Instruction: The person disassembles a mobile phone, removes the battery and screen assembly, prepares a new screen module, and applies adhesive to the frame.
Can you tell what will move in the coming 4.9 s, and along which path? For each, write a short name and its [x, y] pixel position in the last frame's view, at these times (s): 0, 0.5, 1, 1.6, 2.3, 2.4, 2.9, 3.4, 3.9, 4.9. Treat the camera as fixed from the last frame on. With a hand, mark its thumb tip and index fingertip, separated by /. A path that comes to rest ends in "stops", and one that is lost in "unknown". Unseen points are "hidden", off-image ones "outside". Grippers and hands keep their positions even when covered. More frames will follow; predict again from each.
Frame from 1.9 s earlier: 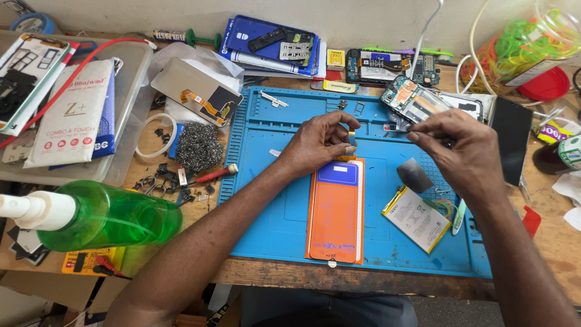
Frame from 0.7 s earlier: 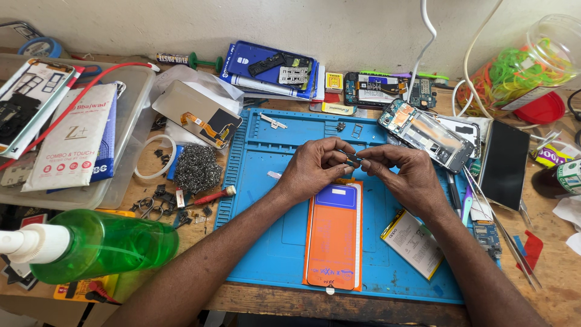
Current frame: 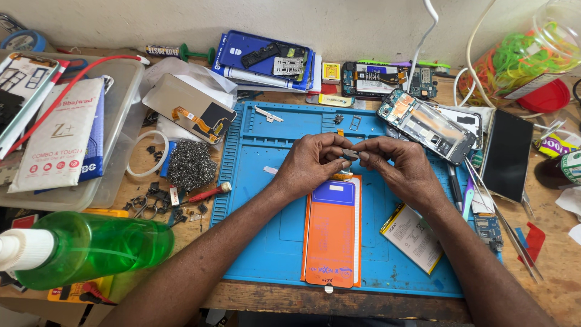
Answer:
left hand: [347, 163]/[350, 148] [348, 166]/[352, 147] [345, 167]/[351, 144] [344, 167]/[350, 143] [331, 157]/[350, 144] [331, 156]/[349, 144] [343, 177]/[353, 141] [343, 177]/[352, 140] [340, 177]/[353, 139] [327, 150]/[346, 119]
right hand: [363, 159]/[356, 150] [362, 159]/[355, 151] [361, 161]/[355, 153] [356, 165]/[357, 158] [356, 187]/[360, 185] [359, 187]/[363, 184] [370, 154]/[364, 144] [359, 165]/[356, 157] [353, 170]/[358, 173] [373, 164]/[370, 149]

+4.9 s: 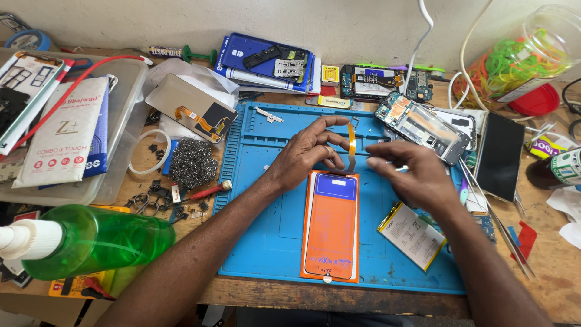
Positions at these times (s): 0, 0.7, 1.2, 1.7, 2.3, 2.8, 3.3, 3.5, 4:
new screen module with orange and blue backing film: [331, 225] [334, 224] [339, 181] [350, 181] [344, 175] [343, 178] stops
left hand: [326, 150]/[345, 120] [338, 203]/[327, 172] [342, 154]/[345, 133] [350, 166]/[357, 142] [348, 156]/[349, 126] [348, 155]/[354, 135] [349, 160]/[356, 139] [347, 158]/[353, 137] [340, 152]/[345, 127]
right hand: [371, 164]/[369, 150] [362, 163]/[363, 161] [381, 191]/[381, 161] [395, 143]/[382, 139] [358, 191]/[351, 189] [358, 192]/[353, 186] [385, 131]/[369, 137] [378, 130]/[368, 136] [364, 137]/[360, 138]

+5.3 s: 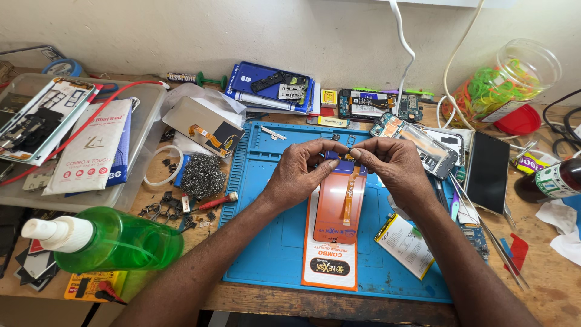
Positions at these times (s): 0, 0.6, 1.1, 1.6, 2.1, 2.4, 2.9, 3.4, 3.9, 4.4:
new screen module with orange and blue backing film: [340, 198] [339, 195] [336, 202] [338, 205] [337, 205] [339, 203] [340, 201] [340, 203] [338, 205] [326, 195]
left hand: [338, 166]/[345, 154] [338, 158]/[336, 150] [340, 163]/[341, 164] [341, 166]/[343, 165] [342, 167]/[341, 166] [343, 172]/[342, 168] [346, 177]/[344, 170] [343, 183]/[355, 172] [339, 166]/[342, 160] [322, 154]/[326, 152]
right hand: [355, 155]/[351, 152] [350, 168]/[349, 151] [350, 162]/[348, 161] [353, 169]/[348, 162] [355, 170]/[349, 165] [355, 184]/[355, 174] [360, 191]/[361, 176] [358, 192]/[359, 179] [352, 174]/[350, 169] [333, 199]/[334, 167]

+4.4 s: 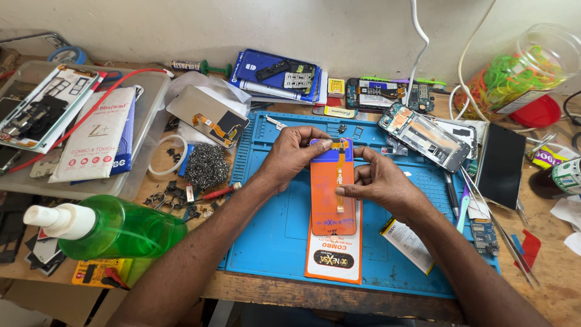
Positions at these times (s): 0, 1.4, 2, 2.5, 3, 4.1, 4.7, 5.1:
new screen module with orange and blue backing film: [332, 186] [370, 151] [368, 153] [357, 163] [349, 155] [341, 159] stops
left hand: [328, 144]/[333, 142] [354, 176]/[356, 161] [355, 171]/[356, 167] [350, 159]/[345, 163] [343, 148]/[343, 150] [333, 141]/[335, 137] [334, 142]/[335, 139] [339, 148]/[339, 140]
right hand: [339, 191]/[341, 158] [385, 142]/[386, 115] [388, 137]/[381, 122] [377, 145]/[368, 128] [342, 183]/[351, 135] [333, 186]/[340, 143] [335, 183]/[339, 145] [338, 180]/[345, 144]

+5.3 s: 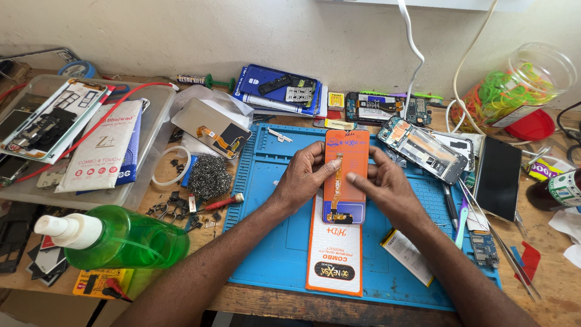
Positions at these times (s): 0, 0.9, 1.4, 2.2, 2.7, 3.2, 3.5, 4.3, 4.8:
new screen module with orange and blue backing film: [346, 176] [345, 182] [344, 181] [337, 197] [339, 192] [339, 193] [340, 183] [413, 128] [426, 141]
left hand: [339, 161]/[343, 155] [336, 163]/[341, 160] [324, 149]/[339, 161] [318, 138]/[321, 161] [326, 155]/[327, 142] [328, 156]/[338, 144] [324, 146]/[327, 130] [322, 142]/[316, 118] [332, 147]/[328, 122]
right hand: [350, 177]/[353, 153] [367, 161]/[354, 156] [367, 159]/[354, 150] [353, 177]/[346, 166] [357, 171]/[350, 161] [356, 172]/[349, 162] [352, 177]/[347, 161] [423, 165]/[444, 107] [436, 174]/[446, 124]

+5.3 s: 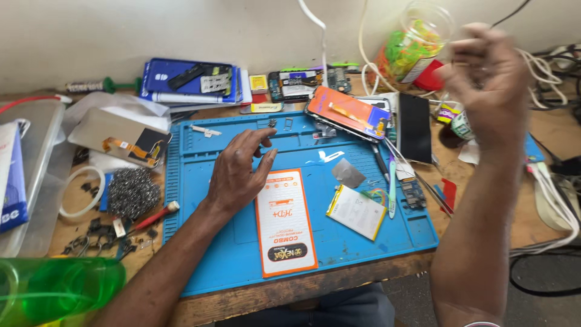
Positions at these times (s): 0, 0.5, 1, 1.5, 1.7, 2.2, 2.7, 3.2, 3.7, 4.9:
new screen module with orange and blue backing film: [349, 112] [349, 112] [345, 113] [343, 115] [323, 128] [295, 144] [294, 147] [300, 141] [330, 131] [339, 120]
disassembled phone frame with exposed circuit board: [345, 123] [345, 123] [343, 126] [338, 128] [317, 141] [284, 160] [282, 161] [283, 165] [259, 183] [270, 170]
left hand: [274, 153]/[275, 133] [272, 152]/[271, 131] [271, 153]/[269, 132] [271, 156]/[270, 132] [276, 155]/[261, 116] [259, 151]/[260, 123] [260, 148]/[259, 123] [254, 152]/[257, 121] [229, 140]/[260, 124] [251, 141]/[253, 127]
right hand: [446, 72]/[467, 37] [409, 133]/[439, 109] [362, 144]/[377, 97] [353, 145]/[362, 95] [341, 166]/[343, 115] [321, 182]/[320, 134] [316, 185]/[321, 137] [332, 172]/[328, 133] [362, 150]/[340, 132] [309, 205]/[306, 169]

